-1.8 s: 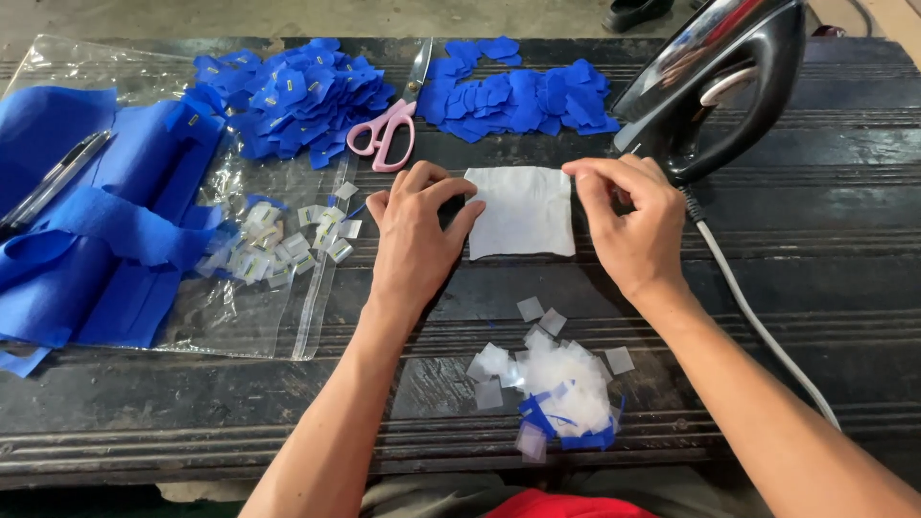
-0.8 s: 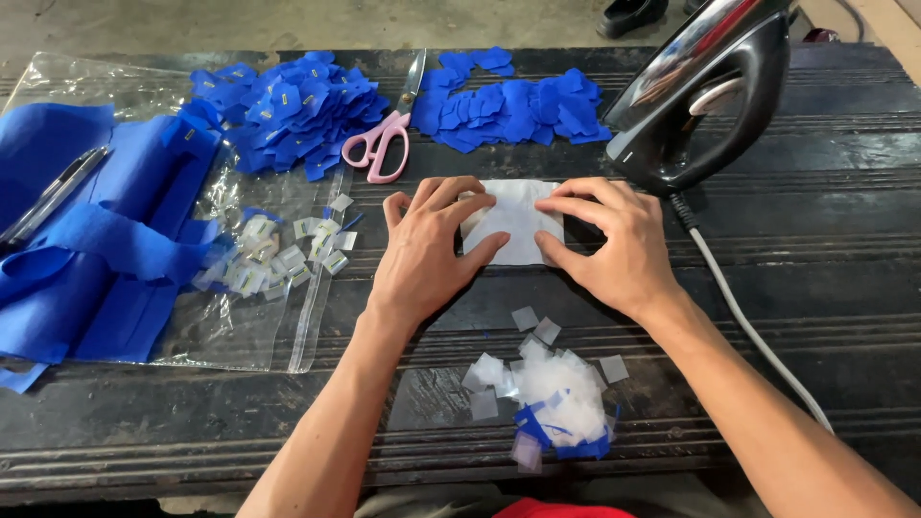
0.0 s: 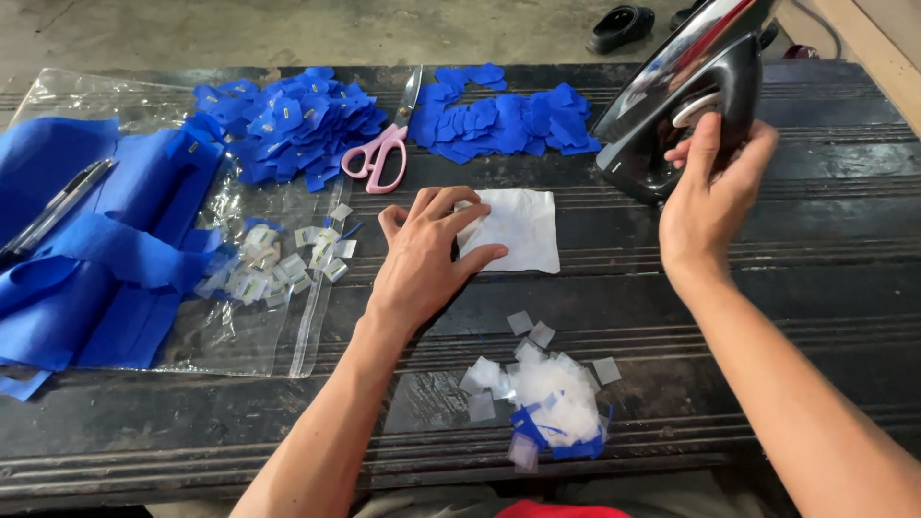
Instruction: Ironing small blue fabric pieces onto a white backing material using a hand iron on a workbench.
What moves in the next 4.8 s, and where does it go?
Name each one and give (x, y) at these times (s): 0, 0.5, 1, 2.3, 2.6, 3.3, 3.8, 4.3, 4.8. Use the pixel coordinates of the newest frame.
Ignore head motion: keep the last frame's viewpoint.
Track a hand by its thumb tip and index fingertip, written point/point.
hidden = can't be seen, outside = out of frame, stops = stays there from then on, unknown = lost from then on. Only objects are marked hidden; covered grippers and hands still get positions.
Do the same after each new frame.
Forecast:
black and chrome hand iron: (682, 104) (670, 160) (622, 238) (615, 244) (617, 243) (618, 244) (612, 233) (664, 157) (671, 105)
right hand: (716, 120)/(720, 128) (651, 84)/(711, 79) (583, 213)/(632, 192) (577, 222)/(623, 198) (583, 223)/(625, 198) (584, 221)/(627, 205) (578, 212)/(624, 183) (659, 95)/(688, 123) (733, 74)/(728, 94)

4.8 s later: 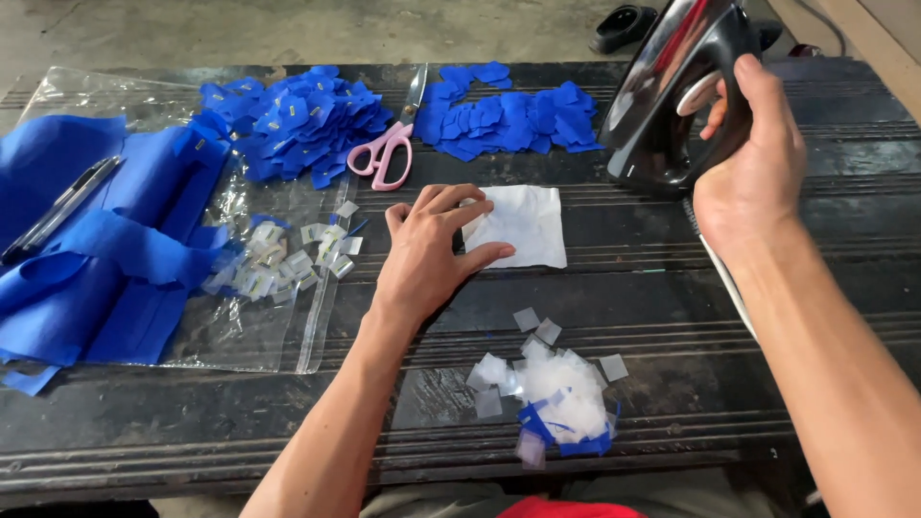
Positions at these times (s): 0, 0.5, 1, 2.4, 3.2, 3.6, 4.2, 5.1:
white pressing cloth: (515, 226) (514, 225) (521, 222) (496, 174) (453, 185) (444, 184) (425, 181) (425, 181)
left hand: (511, 251)/(494, 212) (512, 248)/(492, 213) (511, 238)/(496, 213) (468, 196)/(468, 197) (481, 204)/(442, 192) (459, 194)/(424, 180) (521, 256)/(504, 177) (504, 246)/(505, 194)
right hand: (745, 66)/(740, 86) (765, 81)/(751, 97) (712, 134)/(772, 160) (520, 233)/(522, 232) (521, 234)/(526, 236) (516, 236)/(523, 234) (532, 202)/(538, 214) (517, 228)/(522, 216)

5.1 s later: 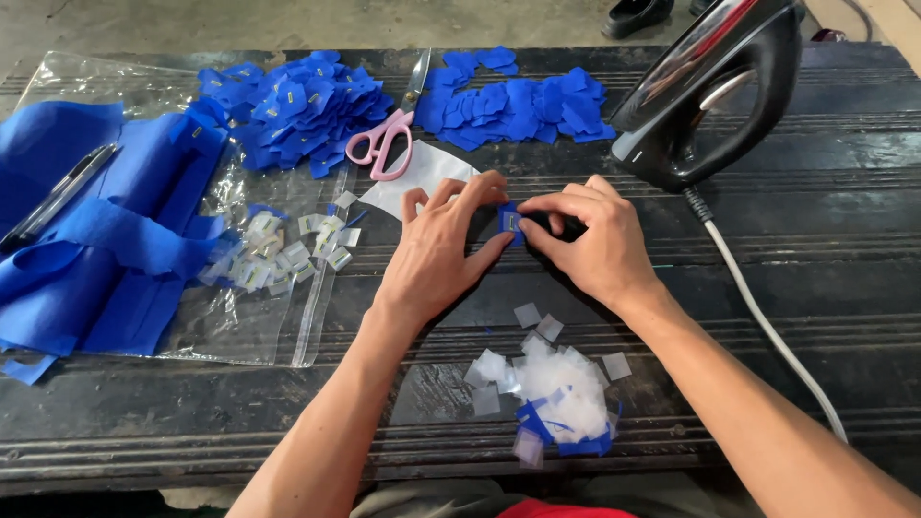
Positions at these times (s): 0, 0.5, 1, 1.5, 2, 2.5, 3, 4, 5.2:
small blue fabric piece: (511, 224) (510, 224) (509, 222) (513, 223) (492, 195) (494, 199) (500, 200) (507, 212) (504, 203)
small clear label film square: (512, 222) (512, 221) (510, 221) (544, 211) (533, 244) hidden hidden hidden hidden
left hand: (505, 239)/(506, 186) (504, 238)/(507, 208) (504, 235)/(507, 209) (502, 234)/(503, 213) (485, 206)/(487, 181) (485, 208)/(478, 175) (495, 219)/(489, 177) (503, 228)/(501, 167) (483, 205)/(485, 174)
right hand: (519, 221)/(525, 209) (515, 219)/(524, 210) (515, 219)/(523, 214) (553, 210)/(559, 214) (540, 242)/(550, 239) (540, 307)/(530, 279) (499, 206)/(508, 157) (501, 219)/(512, 194) (517, 206)/(519, 185)

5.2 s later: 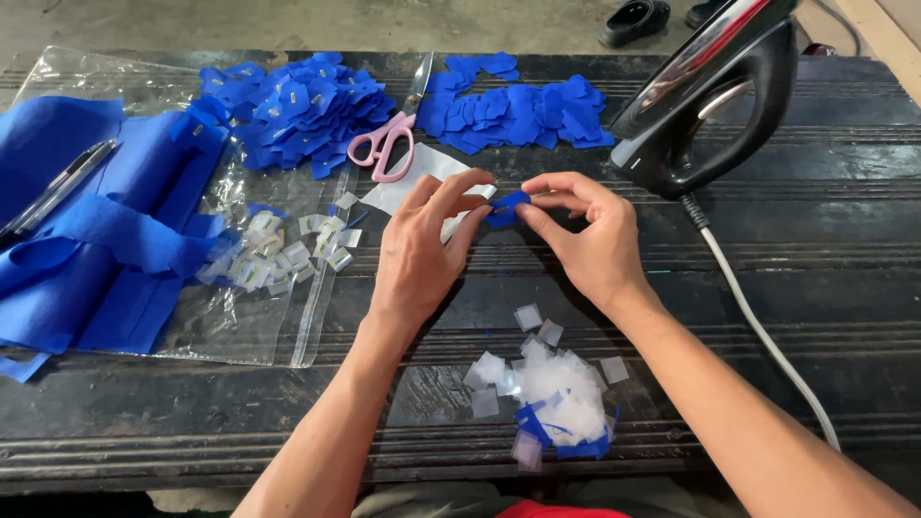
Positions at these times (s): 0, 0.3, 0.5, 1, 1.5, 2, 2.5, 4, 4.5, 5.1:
small blue fabric piece: (507, 207) (476, 180) (417, 131) hidden hidden hidden hidden hidden hidden hidden
left hand: (485, 209)/(488, 179) (451, 187)/(457, 175) (395, 139)/(396, 132) (264, 116)/(242, 109) (468, 198)/(479, 170) (479, 208)/(483, 205) (479, 208)/(484, 206) (502, 235)/(501, 211) stops
right hand: (518, 210)/(520, 190) (547, 192)/(535, 185) (550, 198)/(533, 185) (549, 201)/(532, 187) (535, 205)/(523, 199) (518, 142)/(528, 128) (523, 134)/(521, 138) (513, 234)/(516, 217) stops

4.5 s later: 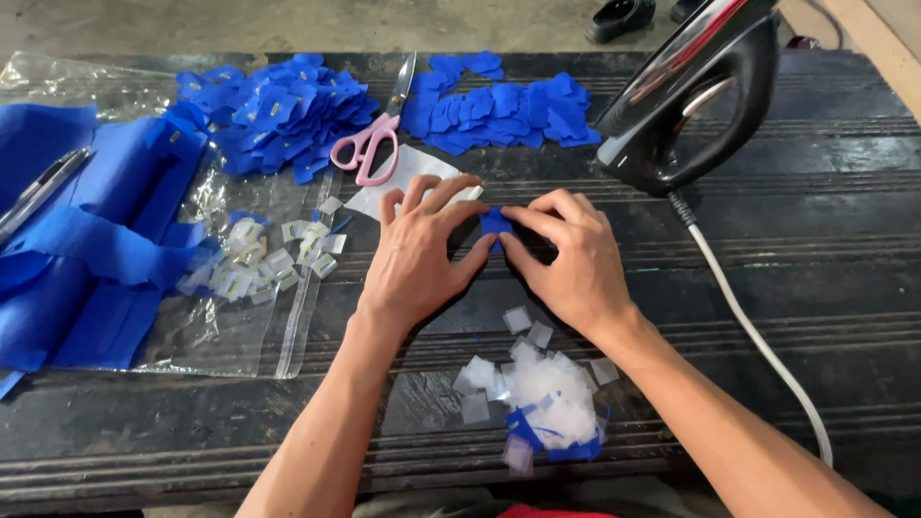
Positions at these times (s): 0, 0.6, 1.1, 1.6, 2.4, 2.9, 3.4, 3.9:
left hand: (489, 240)/(483, 214) (489, 241)/(485, 215) (487, 239)/(487, 214) (488, 243)/(485, 213) (488, 243)/(486, 213) (489, 243)/(483, 214) (488, 242)/(481, 212) (405, 204)/(407, 185)

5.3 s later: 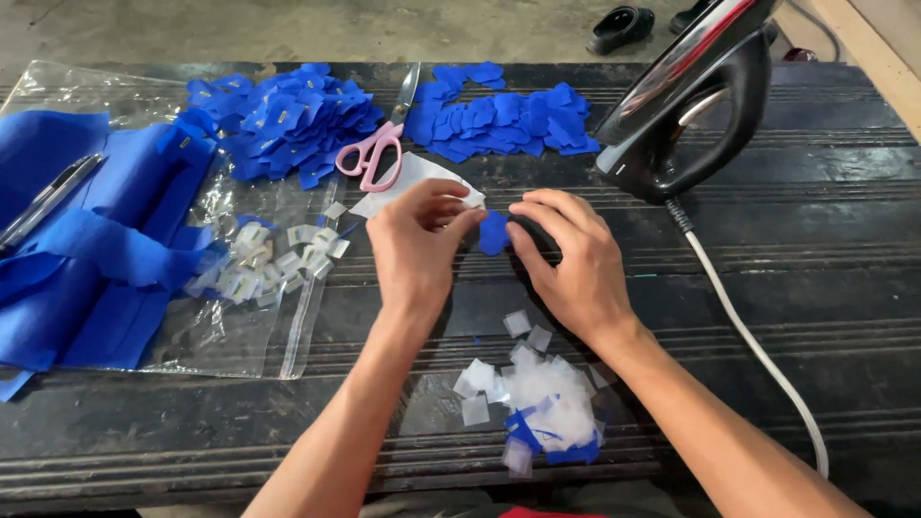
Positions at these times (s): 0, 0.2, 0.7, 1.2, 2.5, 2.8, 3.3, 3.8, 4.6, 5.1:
small clear label film square: (473, 206) (506, 209) (519, 200) (517, 204) (491, 228) stops
left hand: (484, 219)/(469, 193) (509, 216)/(506, 194) (503, 205)/(510, 196) (502, 210)/(508, 201) (482, 251)/(482, 214) stops
right hand: (510, 226)/(511, 211) (521, 216)/(517, 212) (520, 211)/(531, 204) (515, 218)/(521, 194) (498, 238)/(500, 212) (498, 235)/(496, 215) stops

